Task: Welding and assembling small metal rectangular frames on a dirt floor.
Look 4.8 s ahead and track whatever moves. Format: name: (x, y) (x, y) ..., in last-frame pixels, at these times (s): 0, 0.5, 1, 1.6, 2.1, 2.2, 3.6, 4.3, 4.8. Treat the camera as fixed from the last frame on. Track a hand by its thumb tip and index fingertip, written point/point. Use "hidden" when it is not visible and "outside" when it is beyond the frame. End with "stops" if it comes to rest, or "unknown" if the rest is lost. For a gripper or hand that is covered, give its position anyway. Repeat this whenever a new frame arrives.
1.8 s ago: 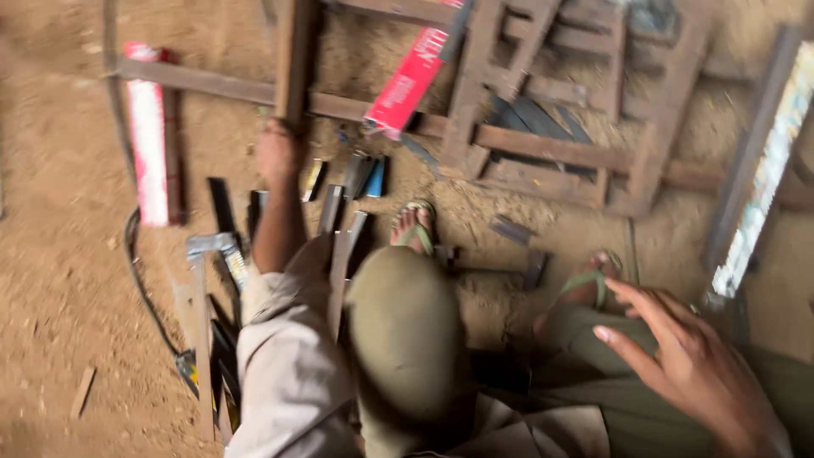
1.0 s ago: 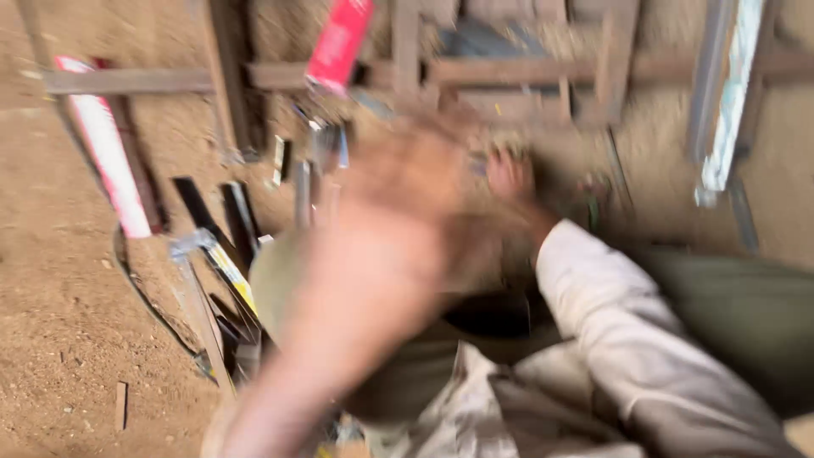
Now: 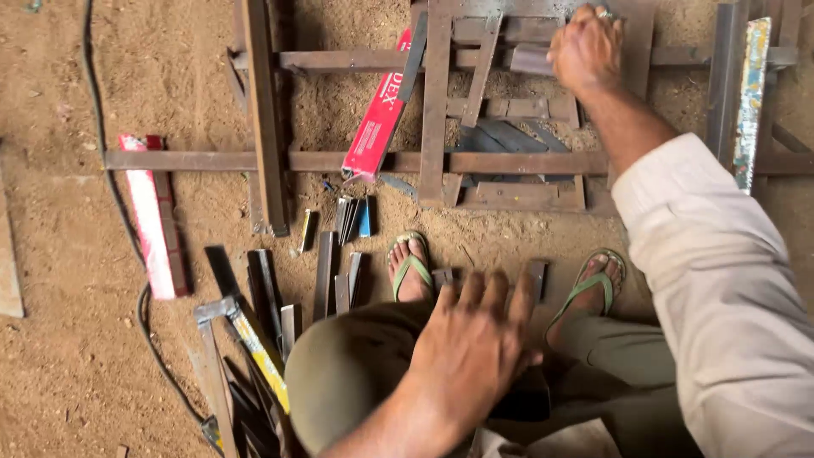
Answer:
short steel angle piece: (537, 60) (540, 42) (522, 40) (535, 46) stops
long grey angle iron: (722, 89) (722, 89) (722, 89) (722, 89) (722, 89) (722, 89) (723, 182) (796, 282) outside
left hand: (535, 341)/(522, 270) (531, 358)/(509, 268) (509, 324)/(500, 257) (504, 333)/(500, 301) (530, 391)/(497, 319) (531, 383)/(505, 314) (544, 327)/(526, 257) (551, 371)/(522, 294) (541, 379)/(513, 311)
right hand: (557, 62)/(556, 61) (547, 25)/(553, 27) (505, 48)/(508, 42) (418, 305)/(404, 293) (672, 352)/(695, 314) (770, 337)/(794, 317) (723, 194)/(711, 205) outside outside

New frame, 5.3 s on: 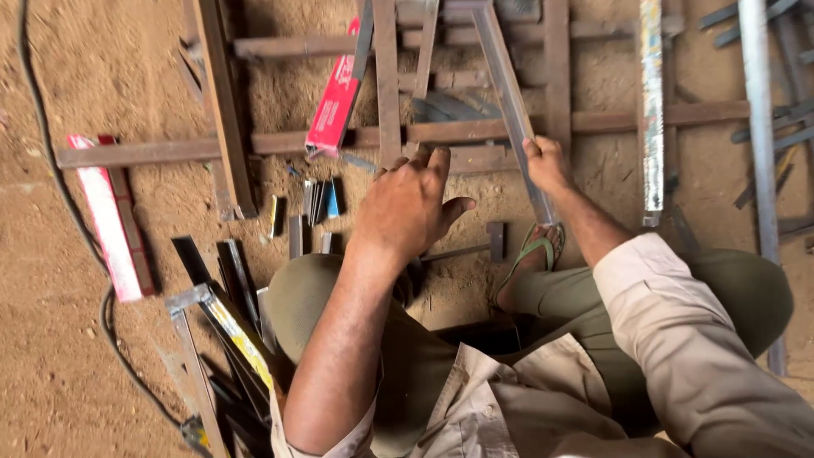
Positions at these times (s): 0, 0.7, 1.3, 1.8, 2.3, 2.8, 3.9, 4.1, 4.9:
long grey angle iron: (514, 112) (511, 137) (505, 120) (508, 101) (482, 98) stops
long rusty brown angle iron: (224, 102) (224, 102) (224, 102) (224, 102) (207, 69) (205, 79) (173, 67) (335, 43) (405, 113)
left hand: (471, 205)/(438, 160) (471, 188)/(435, 129) (477, 186)/(437, 131) (469, 195)/(434, 142) (246, 114)/(199, 106) (199, 130)/(209, 147) (181, 62)/(198, 99) (343, 54)/(312, 65) (405, 174)/(404, 196)
right hand: (525, 137)/(527, 143) (518, 132)/(522, 133) (487, 108)/(514, 89) (495, 112)/(525, 85) (554, 121)/(570, 96) (570, 148)/(583, 129) (549, 185)/(557, 153) (545, 186)/(554, 151) (548, 180)/(556, 142)

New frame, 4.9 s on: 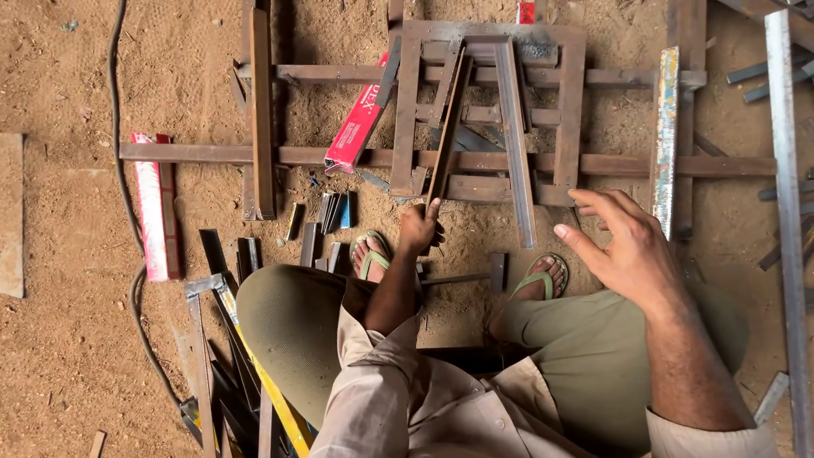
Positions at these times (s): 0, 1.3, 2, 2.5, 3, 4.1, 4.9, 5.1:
long grey angle iron: (515, 142) (515, 142) (514, 125) (512, 121) (511, 123) (514, 122) (513, 130) (514, 130)
long rusty brown angle iron: (445, 142) (445, 130) (446, 134) (438, 153) (437, 156) (448, 109) (448, 125) (446, 132)
left hand: (438, 200)/(437, 220) (434, 199)/(412, 202) (468, 39)/(468, 22) (469, 63)/(470, 61) (465, 72)/(469, 50) (467, 124)/(426, 104) (440, 149)/(428, 122) (433, 166)/(420, 141)
right hand: (560, 230)/(574, 193) (560, 229)/(574, 189) (511, 152)/(534, 135) (517, 160)/(531, 129) (518, 164)/(542, 135) (508, 173)/(540, 151) (510, 178)/(544, 162) (512, 179)/(547, 162)

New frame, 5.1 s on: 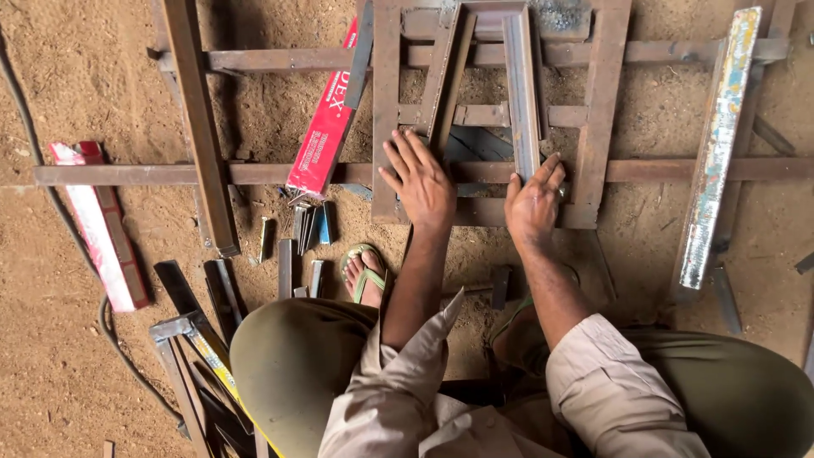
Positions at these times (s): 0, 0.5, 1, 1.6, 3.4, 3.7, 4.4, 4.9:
short steel angle piece: (491, 19) (491, 19) (491, 19) (491, 19) outside hidden hidden hidden
long grey angle iron: (525, 134) (528, 135) (527, 146) (573, 165) (538, 137) (538, 137) (594, 217) (672, 205)
long rusty brown angle iron: (438, 125) (441, 129) (434, 146) (447, 166) (447, 129) (446, 133) (447, 195) (248, 169)
left hand: (423, 163)/(404, 131) (428, 176)/(411, 152) (427, 176)/(416, 157) (454, 187)/(433, 166) (460, 180)/(444, 156) (460, 182)/(443, 159) (427, 168)/(430, 157) (261, 150)/(274, 144)
right hand: (517, 173)/(561, 153) (518, 172)/(564, 152) (513, 201)/(547, 181) (570, 169)/(598, 153) outside unknown

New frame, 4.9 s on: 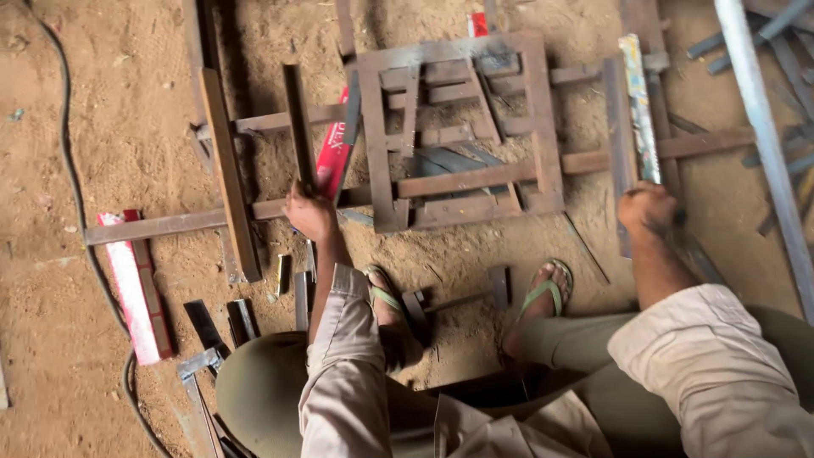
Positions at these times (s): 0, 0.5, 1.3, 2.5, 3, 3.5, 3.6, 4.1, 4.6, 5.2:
long grey angle iron: (622, 155) (613, 109) stops
rectangular steel jig frame: (459, 131) (463, 152) (469, 67) (476, 129) (471, 127) (482, 126) (477, 119) (475, 124) (465, 123) (461, 124)
left hand: (297, 180)/(306, 178) (382, 162)/(362, 181) (338, 102)/(321, 88) (408, 112)/(381, 114) (385, 67)/(406, 62) (400, 83)/(408, 92) (396, 100)/(380, 111) (407, 150)/(379, 150) (397, 154)/(377, 155) (393, 154)/(370, 153)
right hand: (639, 172)/(647, 173) (548, 116)/(556, 131) (662, 37)/(673, 12) (558, 89)/(569, 84) (495, 92)/(474, 88) (528, 79)/(547, 56) (546, 79)/(563, 62) (540, 129)/(575, 108) (539, 123)/(563, 102) (536, 129)/(561, 106)

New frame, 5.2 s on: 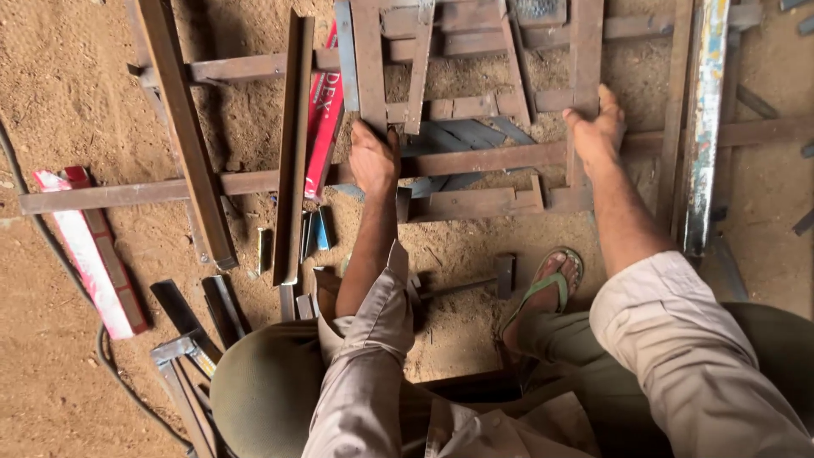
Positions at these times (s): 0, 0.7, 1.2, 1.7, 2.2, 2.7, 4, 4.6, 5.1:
short steel angle piece: outside outside outside outside (466, 3) hidden (458, 31) (459, 29) (479, 35)
rectangular steel jig frame: (478, 102) (474, 103) (474, 121) (475, 101) (490, 85) (488, 95) (467, 101) (471, 102) (492, 117)
left hand: (394, 135)/(366, 132) (391, 130)/(362, 125) (393, 154)/(363, 150) (398, 75)/(368, 41) outside unknown
right hand: (566, 114)/(601, 87) (567, 118)/(609, 78) (562, 147)/(603, 110) (556, 138)/(600, 96) (563, 139)/(613, 100) (558, 144)/(607, 102) (547, 135)/(592, 95) (545, 134)/(596, 95) (598, 132)/(652, 113)

